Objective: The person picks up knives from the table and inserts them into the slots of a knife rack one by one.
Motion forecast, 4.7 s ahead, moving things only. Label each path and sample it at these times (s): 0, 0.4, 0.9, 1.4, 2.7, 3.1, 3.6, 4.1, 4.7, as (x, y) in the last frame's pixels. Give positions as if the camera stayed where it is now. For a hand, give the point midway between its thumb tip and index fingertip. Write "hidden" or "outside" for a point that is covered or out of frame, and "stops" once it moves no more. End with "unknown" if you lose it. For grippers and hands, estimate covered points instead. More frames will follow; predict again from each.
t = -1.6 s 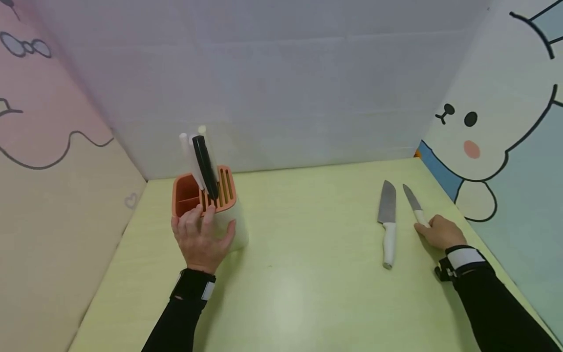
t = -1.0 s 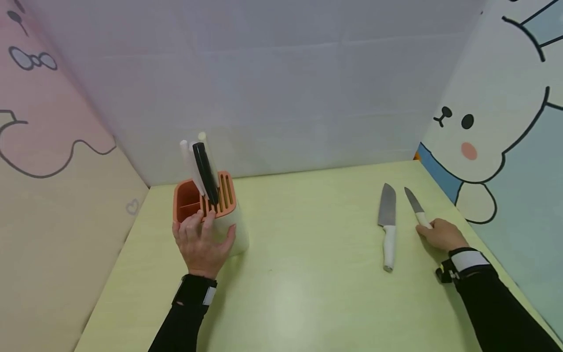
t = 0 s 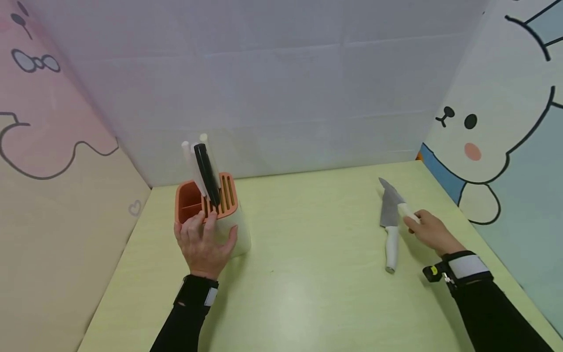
small white-handled paring knife: (403, 207) (374, 209) (333, 213) (304, 218) (313, 206) (332, 230) (330, 236) (332, 234) (319, 205)
right hand: (406, 219) (378, 221) (338, 226) (309, 230) (323, 209) (339, 206) (348, 210) (347, 205) (329, 176)

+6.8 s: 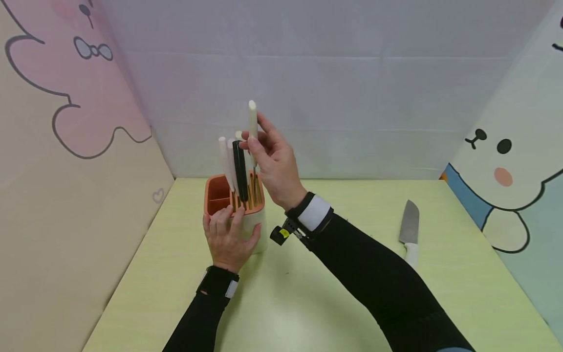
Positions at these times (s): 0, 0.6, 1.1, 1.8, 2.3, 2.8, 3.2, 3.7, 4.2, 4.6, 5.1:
small white-handled paring knife: (253, 150) (257, 161) (255, 169) (251, 174) stops
right hand: (252, 126) (252, 146) (251, 163) (247, 173) (248, 177) (247, 180) (247, 182) (256, 179) (317, 186) (390, 208) (407, 248)

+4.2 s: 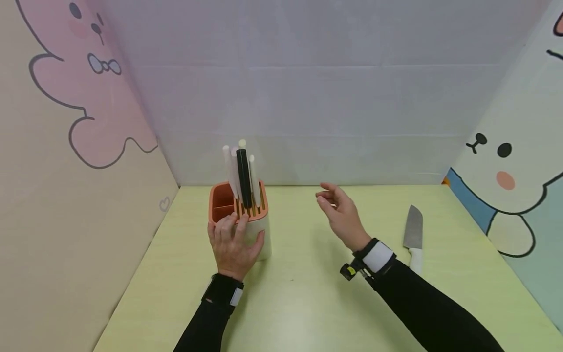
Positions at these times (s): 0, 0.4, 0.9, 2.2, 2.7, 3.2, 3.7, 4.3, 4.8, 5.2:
large white-handled santoku knife: (413, 245) (413, 245) (415, 248) (382, 247) (360, 248) (338, 249) stops
right hand: (319, 191) (392, 212) (410, 252) (377, 260) (356, 260) (333, 262) unknown

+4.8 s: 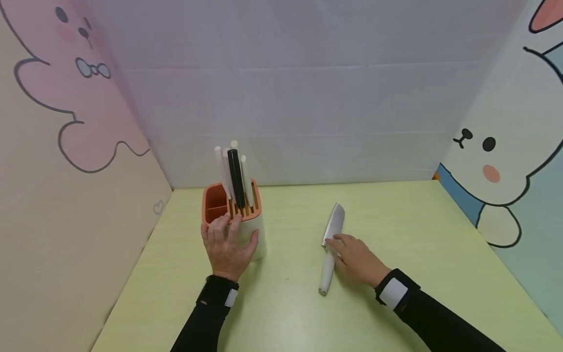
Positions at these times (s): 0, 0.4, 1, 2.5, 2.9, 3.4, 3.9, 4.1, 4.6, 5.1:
large white-handled santoku knife: (331, 246) (331, 246) (328, 245) (326, 243) (325, 237) (329, 224) (325, 214) (325, 207) (323, 178) (309, 153)
right hand: (328, 251) (330, 258) (322, 258) (320, 248) (320, 241) (325, 227) (325, 216) (323, 209) (319, 184) (305, 154)

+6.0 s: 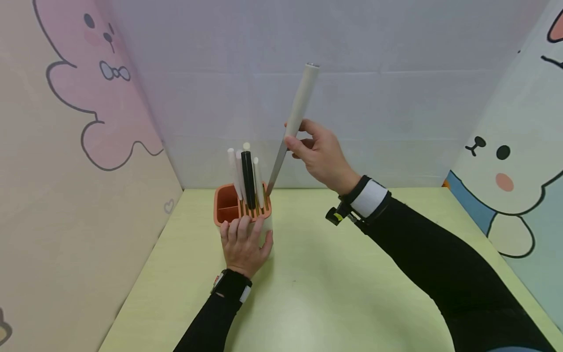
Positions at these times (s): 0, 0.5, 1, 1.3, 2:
large white-handled santoku knife: (289, 136) (280, 138) (266, 150) (263, 152) (267, 165)
right hand: (285, 133) (273, 139) (261, 151) (259, 157) (261, 172)

